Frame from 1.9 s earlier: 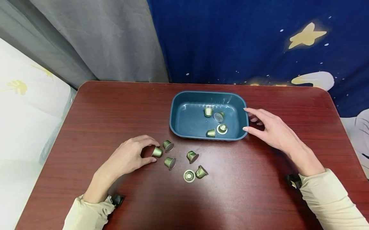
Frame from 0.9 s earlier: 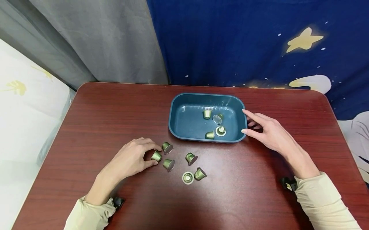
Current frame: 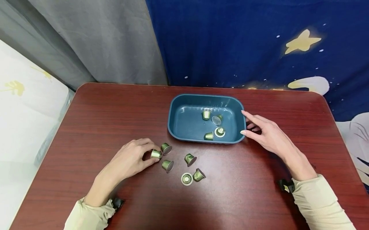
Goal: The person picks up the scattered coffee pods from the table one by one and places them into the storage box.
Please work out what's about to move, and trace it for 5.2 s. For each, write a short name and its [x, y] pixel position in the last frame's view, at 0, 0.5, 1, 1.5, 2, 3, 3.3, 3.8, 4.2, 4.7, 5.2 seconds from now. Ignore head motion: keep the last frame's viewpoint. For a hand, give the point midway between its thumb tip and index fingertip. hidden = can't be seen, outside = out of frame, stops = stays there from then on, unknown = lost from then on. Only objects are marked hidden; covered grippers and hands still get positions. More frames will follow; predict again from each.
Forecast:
green coffee pod: [156, 154] [156, 153] [156, 149] [156, 146] [158, 143] [165, 135] [167, 133] [173, 130] [176, 128] [181, 126] [185, 124]
left hand: [156, 157] [156, 156] [156, 152] [156, 148] [157, 145] [165, 138] [168, 136] [174, 133] [177, 131] [181, 129] [184, 127]

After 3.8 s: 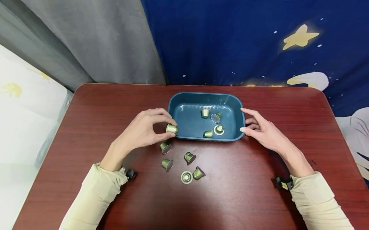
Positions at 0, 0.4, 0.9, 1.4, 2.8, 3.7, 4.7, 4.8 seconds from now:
green coffee pod: [172, 129] [175, 127] [180, 124] [183, 122] [190, 121] [191, 125] [196, 126] [196, 126]
left hand: [172, 132] [175, 129] [180, 127] [183, 126] [190, 124] [191, 127] [195, 127] [196, 127]

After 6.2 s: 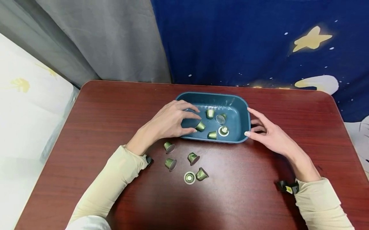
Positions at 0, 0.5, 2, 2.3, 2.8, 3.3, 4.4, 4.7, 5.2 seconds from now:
left hand: [195, 126] [191, 128] [172, 142] [170, 145] [167, 147] [166, 149] [166, 150] stops

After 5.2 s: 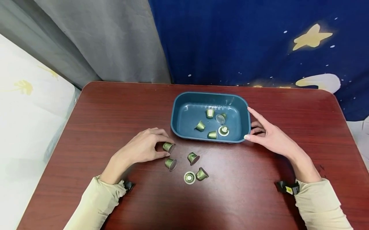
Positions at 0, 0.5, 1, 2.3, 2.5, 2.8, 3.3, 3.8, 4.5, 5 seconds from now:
green coffee pod: [169, 147] [168, 148] [167, 146] [170, 136] [171, 134] [171, 133] [175, 130] [179, 127] [183, 123] [187, 119]
left hand: [168, 151] [169, 151] [169, 150] [168, 139] [168, 137] [169, 135] [174, 133] [178, 129] [181, 124] [185, 120]

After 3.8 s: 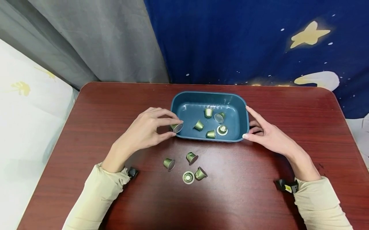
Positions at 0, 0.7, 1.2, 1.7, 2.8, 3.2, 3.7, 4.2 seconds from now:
green coffee pod: [177, 127] [181, 122] [184, 118] [184, 116] [191, 114] [193, 115] stops
left hand: [176, 129] [179, 124] [183, 120] [184, 116] [190, 114] [193, 116] stops

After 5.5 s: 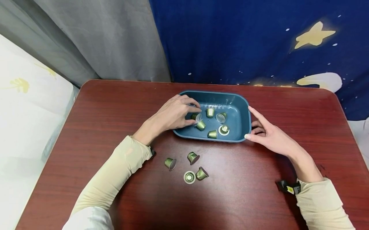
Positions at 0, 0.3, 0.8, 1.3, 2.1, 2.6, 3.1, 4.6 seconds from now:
left hand: [195, 117] [196, 119] [198, 121] [197, 125] [191, 130] [184, 135] [179, 141] [173, 159]

